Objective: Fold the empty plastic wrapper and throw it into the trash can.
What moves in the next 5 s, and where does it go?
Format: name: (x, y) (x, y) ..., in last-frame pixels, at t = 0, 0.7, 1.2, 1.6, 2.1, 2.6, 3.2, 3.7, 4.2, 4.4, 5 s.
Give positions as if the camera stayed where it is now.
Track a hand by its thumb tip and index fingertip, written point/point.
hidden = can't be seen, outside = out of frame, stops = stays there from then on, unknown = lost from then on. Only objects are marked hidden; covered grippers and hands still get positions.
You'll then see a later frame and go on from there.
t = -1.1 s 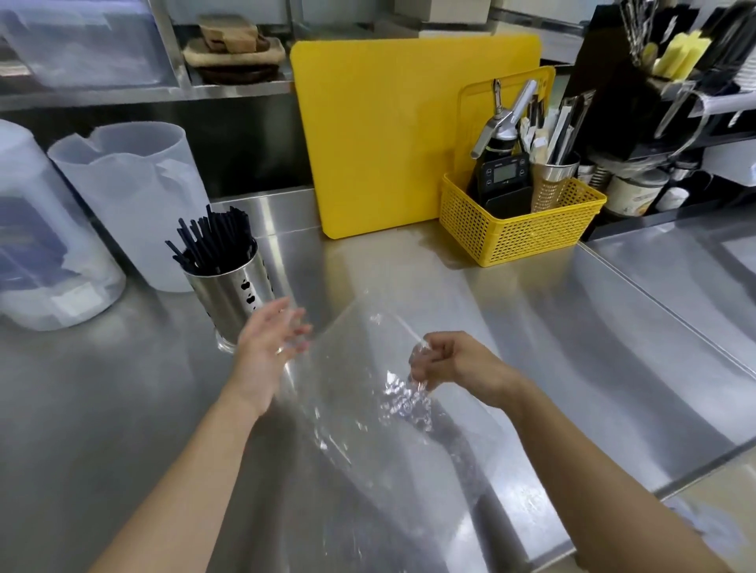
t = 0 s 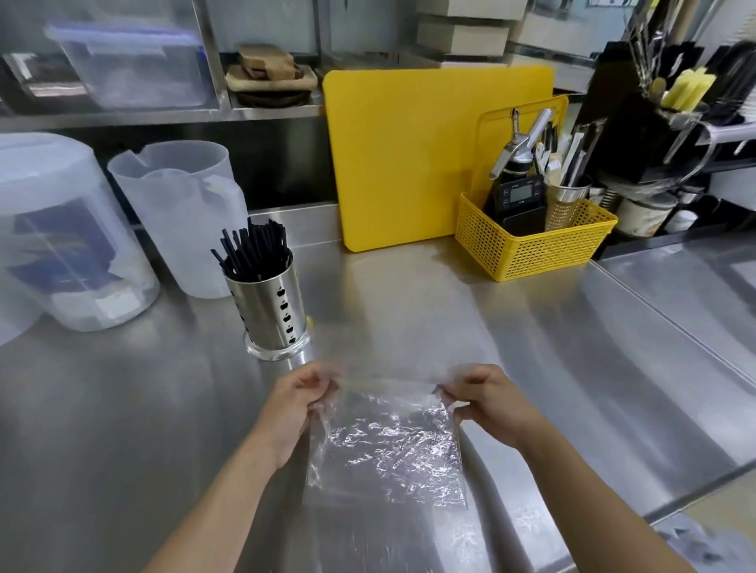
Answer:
clear plastic wrapper: (385, 439) (379, 409) (373, 406) (371, 426) (357, 414) (382, 405) (614, 411) outside outside outside outside
left hand: (328, 390)/(345, 382) (355, 407)/(339, 372) (330, 390)/(334, 393) (314, 410)/(327, 403) (321, 429)/(312, 378) (342, 405)/(335, 418) (565, 406)/(541, 417) outside outside outside (734, 528)/(732, 541)
right hand: (443, 392)/(433, 387) (422, 412)/(415, 407) (419, 407)/(417, 399) (425, 418)/(411, 404) (408, 419)/(405, 375) (430, 390)/(438, 399) (652, 403)/(657, 407) outside outside outside outside

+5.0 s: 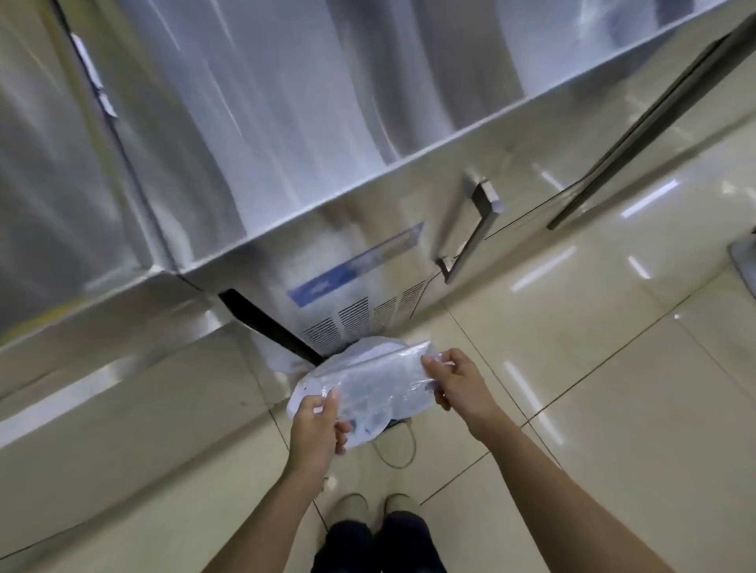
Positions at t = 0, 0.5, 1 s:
left hand: (338, 388)/(339, 403) (337, 395)/(328, 381) (356, 389)/(340, 377)
right hand: (422, 356)/(433, 367) (403, 373)/(409, 363) (392, 367)/(398, 348)

